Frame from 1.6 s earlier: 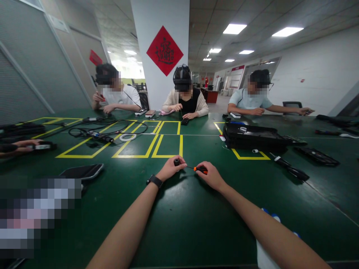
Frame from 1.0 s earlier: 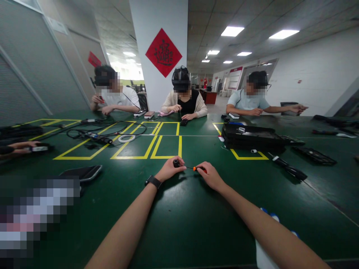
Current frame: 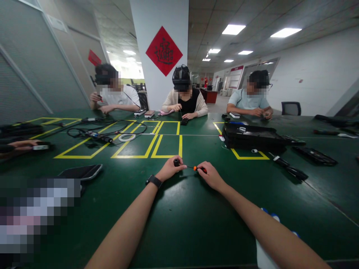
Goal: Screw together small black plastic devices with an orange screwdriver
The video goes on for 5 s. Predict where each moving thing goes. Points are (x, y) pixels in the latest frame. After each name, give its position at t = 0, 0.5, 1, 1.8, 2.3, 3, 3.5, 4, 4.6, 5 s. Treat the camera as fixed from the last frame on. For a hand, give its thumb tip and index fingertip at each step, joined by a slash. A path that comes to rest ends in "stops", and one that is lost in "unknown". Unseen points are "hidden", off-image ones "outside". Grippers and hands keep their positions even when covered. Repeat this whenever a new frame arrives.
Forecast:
left hand: (187, 167)/(183, 164) (185, 164)/(182, 164) (185, 164)/(182, 162) (186, 166)/(184, 160) (186, 166)/(184, 160) (186, 164)/(185, 162) (183, 159)/(184, 162) (182, 158)/(184, 161) (181, 157)/(183, 160) (184, 162)/(184, 162)

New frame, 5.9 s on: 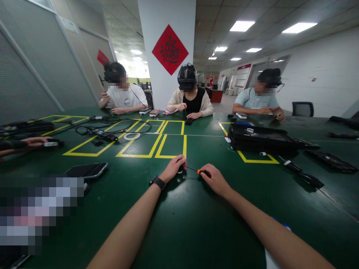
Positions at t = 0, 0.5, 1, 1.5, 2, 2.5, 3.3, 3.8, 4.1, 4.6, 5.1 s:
orange and black screwdriver: (200, 172) (200, 172) (200, 172) (202, 178) (205, 180) (204, 180) (205, 181) (204, 180) (206, 179) stops
right hand: (203, 173)/(200, 174) (202, 176)/(200, 173) (204, 175)/(200, 171) (201, 181)/(198, 179) (203, 185)/(201, 184) (202, 185)/(198, 182) (203, 183)/(199, 182) (202, 184)/(199, 176) (203, 181)/(201, 175) stops

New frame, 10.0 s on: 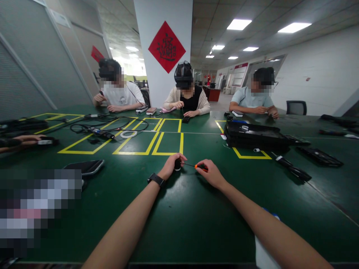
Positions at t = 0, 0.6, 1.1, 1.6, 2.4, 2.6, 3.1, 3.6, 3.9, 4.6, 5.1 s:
orange and black screwdriver: (197, 167) (197, 167) (197, 168) (199, 168) (193, 179) (195, 178) (195, 178) (195, 179) (195, 179) (196, 176) (197, 165)
right hand: (199, 169)/(198, 167) (198, 170)/(197, 168) (199, 171)/(197, 167) (201, 168)/(202, 164) (190, 184)/(187, 175) (191, 182)/(188, 175) (192, 182)/(189, 176) (192, 182)/(189, 176) (192, 182)/(189, 177) (194, 181)/(191, 176) (200, 169)/(200, 167)

